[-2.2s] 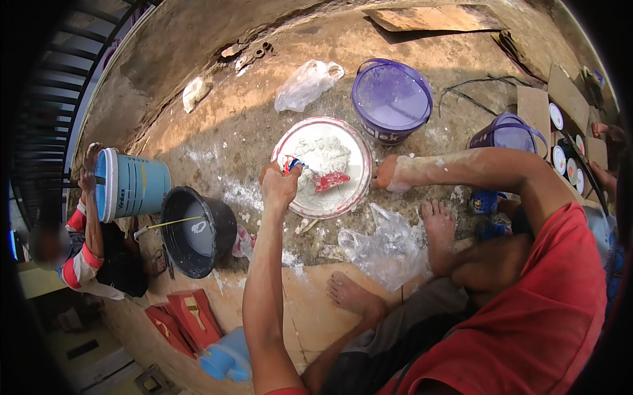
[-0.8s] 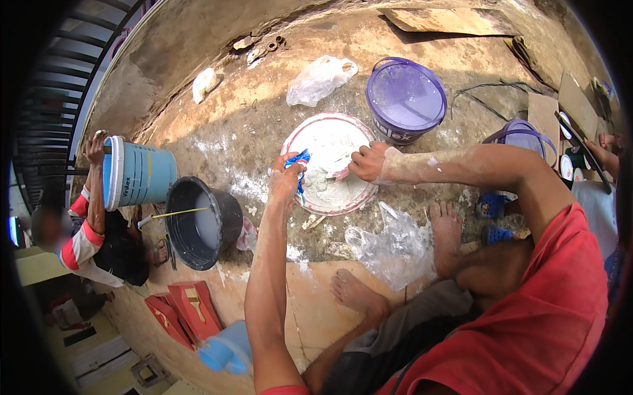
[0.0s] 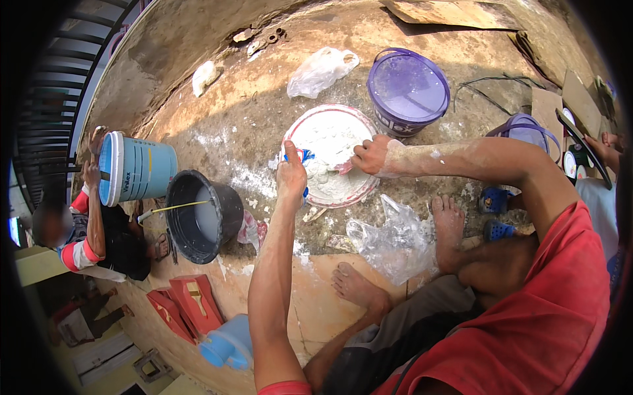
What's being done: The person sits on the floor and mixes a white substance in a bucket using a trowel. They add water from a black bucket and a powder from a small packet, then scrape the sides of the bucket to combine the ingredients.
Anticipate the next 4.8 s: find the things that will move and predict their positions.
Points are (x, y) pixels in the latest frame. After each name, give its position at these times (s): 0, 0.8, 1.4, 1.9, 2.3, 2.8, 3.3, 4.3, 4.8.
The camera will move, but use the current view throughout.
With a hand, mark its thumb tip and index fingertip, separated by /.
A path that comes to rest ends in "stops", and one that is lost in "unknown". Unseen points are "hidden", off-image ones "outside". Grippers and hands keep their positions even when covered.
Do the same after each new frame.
blue and white plastic packet: (304, 158) (299, 155) (298, 148) (297, 161) (296, 192) (297, 187) (287, 197) stops
red-handled metal trowel: (343, 167) (343, 169) (339, 167) (334, 145) (342, 145) (354, 148) (389, 142) (326, 148) (324, 154)
left hand: (288, 142)/(299, 172) (300, 142)/(301, 157) (309, 144)/(306, 147) (295, 152)/(298, 152) (293, 186)/(294, 187) (294, 178)/(295, 175) (276, 220)/(270, 218) (313, 254)/(311, 250) (311, 262)/(305, 257)
right hand: (368, 163)/(365, 157) (368, 165)/(365, 158) (363, 163)/(359, 157) (346, 149)/(348, 142) (332, 155)/(351, 143) (358, 145)/(364, 140) (389, 140)/(395, 140) (340, 147)/(334, 141) (339, 154)/(332, 149)

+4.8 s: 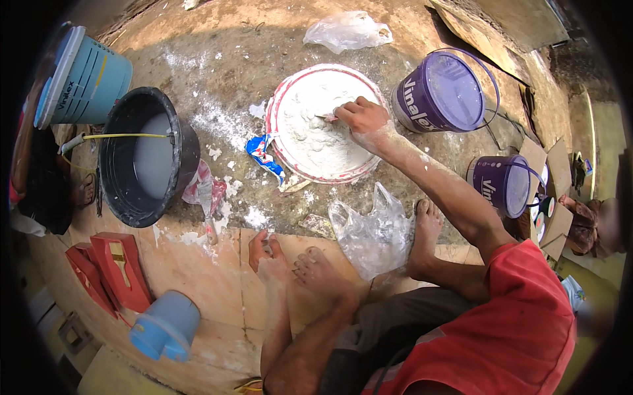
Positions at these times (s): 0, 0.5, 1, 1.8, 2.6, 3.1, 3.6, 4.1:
red-handled metal trowel: (328, 118) (334, 129) (327, 117) (338, 100) (380, 102) (338, 67) (303, 88) (339, 153)
right hand: (347, 123)/(340, 114) (352, 129)/(343, 123) (348, 118)/(334, 110) (353, 104)/(344, 95) (381, 98)/(384, 103) (335, 74)/(336, 72) (309, 94)/(307, 87) (360, 158)/(350, 149)

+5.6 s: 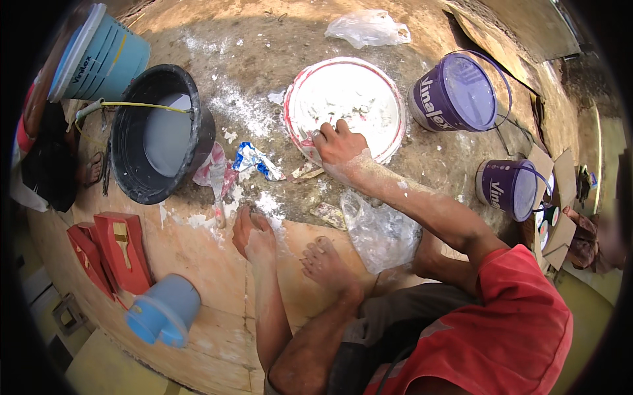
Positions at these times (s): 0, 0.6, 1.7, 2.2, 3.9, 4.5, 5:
red-handled metal trowel: (313, 137) (334, 123) (323, 100) (335, 121) (337, 89) (370, 130) (359, 113)
right hand: (328, 150)/(325, 142) (351, 132)/(348, 124) (340, 105)/(330, 100) (348, 127)/(349, 121) (345, 96)/(347, 96) (382, 125)/(368, 119) (371, 108)/(362, 106)

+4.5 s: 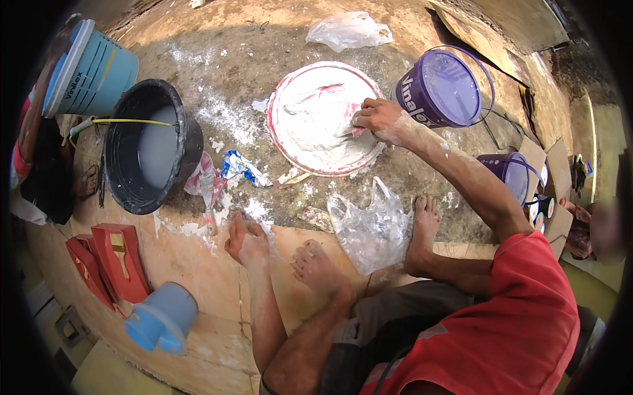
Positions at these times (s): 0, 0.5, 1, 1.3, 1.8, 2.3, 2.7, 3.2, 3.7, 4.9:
red-handled metal trowel: (355, 131) (343, 116) (327, 114) (327, 129) (361, 157) (323, 124) (373, 143) (345, 163) (312, 108) (318, 133)
right hand: (367, 126)/(352, 121) (356, 110)/(346, 108) (341, 109)/(335, 109) (338, 124)/(326, 119) (379, 158)/(369, 148) (344, 128)/(336, 119) (389, 143)/(376, 136) (356, 161)/(343, 152) (336, 114)/(324, 105) (334, 134)/(332, 129)

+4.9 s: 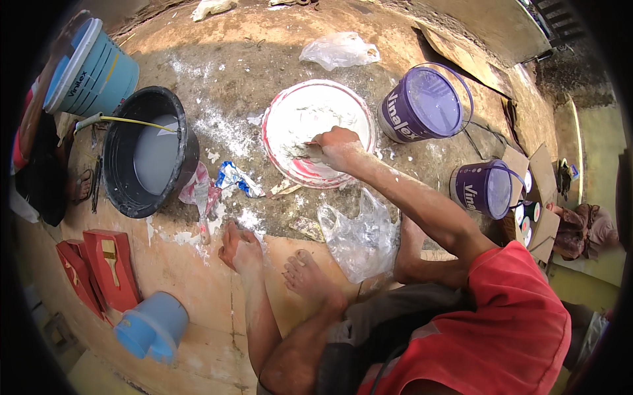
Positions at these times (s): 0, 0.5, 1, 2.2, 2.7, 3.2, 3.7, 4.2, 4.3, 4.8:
red-handled metal trowel: (311, 146) (343, 120) (369, 128) (337, 81) (303, 126) (317, 124) (337, 124) (353, 122) stops
wide red plastic scraper: (199, 190) (199, 190) (199, 190) (199, 190) (200, 181) (213, 175) (232, 167) (320, 169) (327, 163) (328, 157)
left hand: (245, 231)/(231, 219) (245, 232)/(230, 220) (245, 228)/(230, 219) (263, 174)/(252, 158) (217, 197)/(209, 188) (197, 182)/(197, 181) (217, 184)/(218, 189) (305, 171)/(304, 169) (314, 168)/(312, 166) (318, 167)/(314, 164)
right hand: (326, 147)/(324, 142) (354, 121)/(353, 113) (372, 122)/(372, 126) (331, 81)/(334, 76) (312, 124)/(306, 121) (331, 125)/(322, 120) (354, 130)/(345, 120) (361, 128)/(353, 124) (363, 130)/(354, 125) (364, 135)/(359, 127)

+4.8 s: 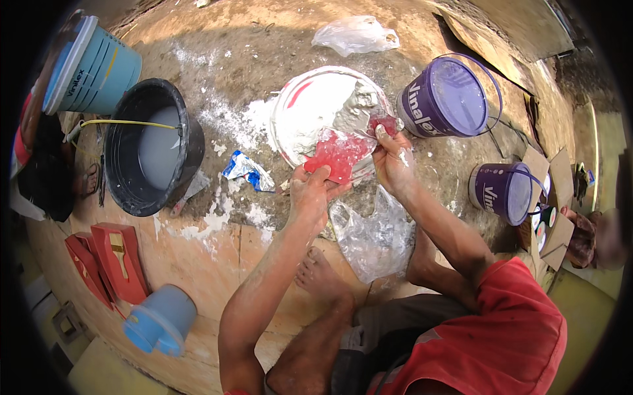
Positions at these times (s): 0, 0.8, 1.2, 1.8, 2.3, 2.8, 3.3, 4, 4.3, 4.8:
red-handled metal trowel: (370, 115) (360, 126) (358, 130) (354, 138) (357, 147) (368, 147) (344, 129) (325, 179) (291, 154) (294, 183)
wide red plastic scraper: (339, 153) (326, 153) (323, 153) (317, 152) (312, 145) (298, 133) (321, 149) (258, 190) (251, 195) (248, 202)
left hand: (328, 165)/(325, 160) (314, 161)/(309, 152) (310, 158)/(308, 149) (305, 157)/(303, 146) (300, 152)/(296, 142) (291, 140)/(279, 133) (310, 158)/(299, 143) (249, 207)/(241, 200) (245, 211)/(238, 207) (241, 217)/(235, 214)
right hand: (379, 130)/(374, 120) (367, 144)/(359, 137) (366, 151)/(359, 138) (367, 159)/(359, 139) (373, 165)/(356, 144) (392, 162)/(377, 142) (361, 141)/(352, 124) (342, 188)/(336, 176) (310, 164)/(307, 154) (319, 183)/(314, 173)

